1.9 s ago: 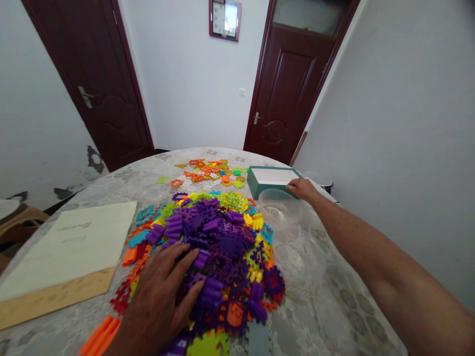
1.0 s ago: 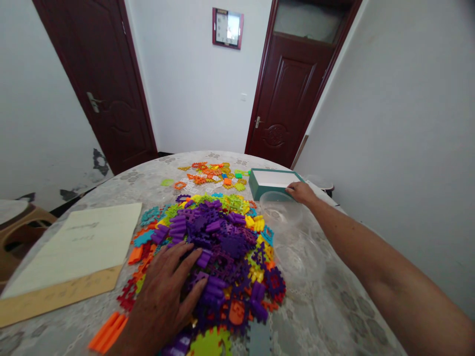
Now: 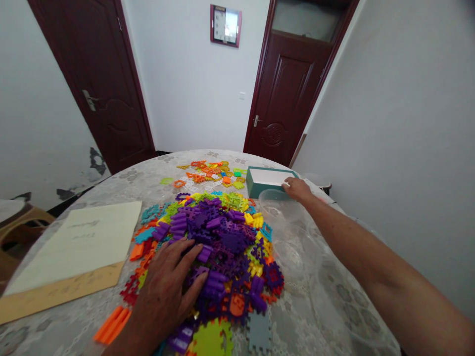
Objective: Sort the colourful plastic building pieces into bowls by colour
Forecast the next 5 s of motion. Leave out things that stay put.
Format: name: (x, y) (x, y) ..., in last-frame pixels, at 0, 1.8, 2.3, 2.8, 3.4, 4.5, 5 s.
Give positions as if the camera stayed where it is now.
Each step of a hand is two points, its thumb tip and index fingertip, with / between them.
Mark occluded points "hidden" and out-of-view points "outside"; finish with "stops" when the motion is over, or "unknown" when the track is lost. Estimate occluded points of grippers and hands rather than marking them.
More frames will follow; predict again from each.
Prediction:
right hand: (283, 185)/(285, 184) (311, 198)/(315, 193) (302, 204)/(302, 204) (303, 199)/(297, 199) (309, 233)/(317, 229) (307, 228)/(313, 230) (420, 326)/(413, 296)

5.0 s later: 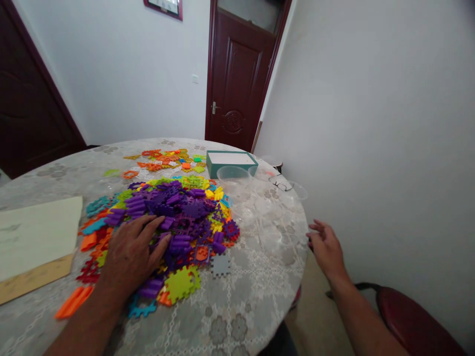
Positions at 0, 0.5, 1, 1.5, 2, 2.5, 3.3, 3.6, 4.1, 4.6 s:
lime green solid square piece: (183, 283) (183, 283) (183, 283) (183, 283) (183, 283) (183, 283) (183, 261) (185, 267) (187, 280) (187, 280)
left hand: (167, 236)/(166, 219) (168, 236)/(167, 217) (165, 237)/(169, 219) (164, 238)/(165, 221) (174, 239)/(175, 223) (171, 305)/(162, 252) (174, 267)/(170, 229) (171, 261)/(170, 227) (168, 262)/(170, 232) (192, 223)/(188, 207)
right hand: (313, 231)/(313, 218) (305, 225)/(305, 213) (293, 202)/(295, 196) (300, 208)/(297, 204) (319, 212)/(318, 209) (223, 280)/(219, 249) (197, 241)/(193, 221) (199, 236)/(193, 218) (198, 232)/(199, 214) (200, 233)/(196, 219)

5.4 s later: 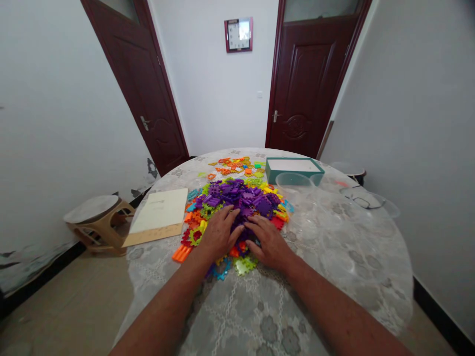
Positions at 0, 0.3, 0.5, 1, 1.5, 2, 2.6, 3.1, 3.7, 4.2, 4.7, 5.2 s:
purple ribbed block: (231, 261) (231, 261) (231, 261) (231, 261) (231, 261) (231, 261) (232, 285) (253, 238) (275, 224) (281, 212) hidden hidden
left hand: (242, 226)/(241, 211) (211, 245)/(201, 226) (219, 263)/(205, 235) (232, 236)/(220, 215) (216, 221)/(215, 218) (217, 223)/(215, 217) (215, 227)/(223, 219) (218, 224)/(220, 223) (203, 217)/(208, 219) (208, 233)/(211, 230) (214, 241)/(215, 235) (214, 236)/(217, 236)
right hand: (249, 241)/(245, 225) (256, 231)/(254, 214) (243, 244)/(241, 224) (250, 231)/(248, 218) (256, 227)/(250, 217) (251, 235)/(248, 223) (236, 297)/(235, 283) (251, 243)/(249, 233) (273, 225)/(271, 224) (283, 216)/(278, 211) unknown

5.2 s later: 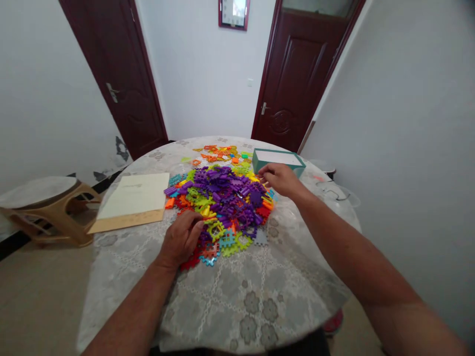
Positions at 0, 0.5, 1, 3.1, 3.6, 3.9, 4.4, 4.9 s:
teal lattice square piece: (227, 238) (227, 238) (227, 238) (227, 238) (227, 238) (227, 238) (239, 229) (241, 222)
left hand: (203, 221)/(205, 221) (197, 220)/(200, 218) (194, 216)/(197, 216) unknown
right hand: (267, 177)/(259, 177) (291, 179)/(283, 179) (288, 223)/(280, 211) (328, 247)/(314, 239) (313, 253)/(301, 245) (257, 260)/(247, 250) (242, 233)/(239, 228) (249, 221)/(246, 224)

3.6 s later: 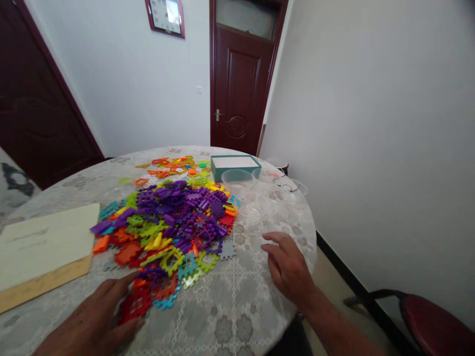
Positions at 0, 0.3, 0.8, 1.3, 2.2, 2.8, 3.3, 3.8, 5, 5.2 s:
teal lattice square piece: (187, 266) (187, 266) (199, 251) (201, 242) (201, 236) (200, 231) (210, 230) (202, 238) (151, 235) (133, 230)
orange lattice square piece: (165, 287) (165, 287) (165, 287) (165, 287) (172, 261) (175, 250) (172, 243) hidden (181, 238) (181, 238)
right hand: (275, 252)/(263, 248) (223, 280)/(211, 272) (205, 253)/(202, 248) (211, 238)/(208, 241) unknown

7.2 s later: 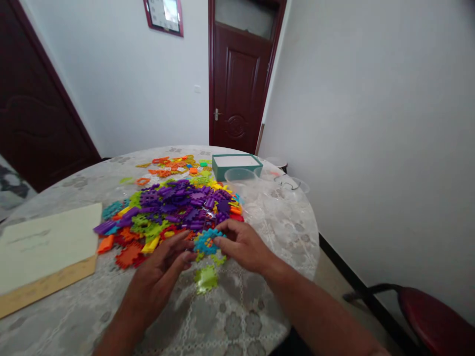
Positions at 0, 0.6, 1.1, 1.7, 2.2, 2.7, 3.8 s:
teal lattice square piece: (208, 241) (300, 185) (289, 195) stops
light blue square frame piece: (209, 242) (300, 184) (295, 198) stops
lime green solid square piece: (206, 279) (206, 279) (206, 279) (206, 279) (206, 279) (208, 282) (212, 268)
lime green square frame piece: (218, 257) (218, 257) (218, 257) (220, 256) (212, 254) (219, 233) (223, 255)
left hand: (190, 253)/(189, 234) (148, 237)/(148, 231) (155, 241)/(155, 235) (171, 253)/(173, 241) (177, 257)/(181, 243) (205, 294)/(209, 274) (205, 282)/(217, 257)
right hand: (213, 241)/(212, 237) (304, 184)/(304, 184) (306, 186)/(306, 181) (220, 252)/(207, 245) (210, 253)/(201, 242) (226, 228)/(221, 232) (224, 253)/(223, 248)

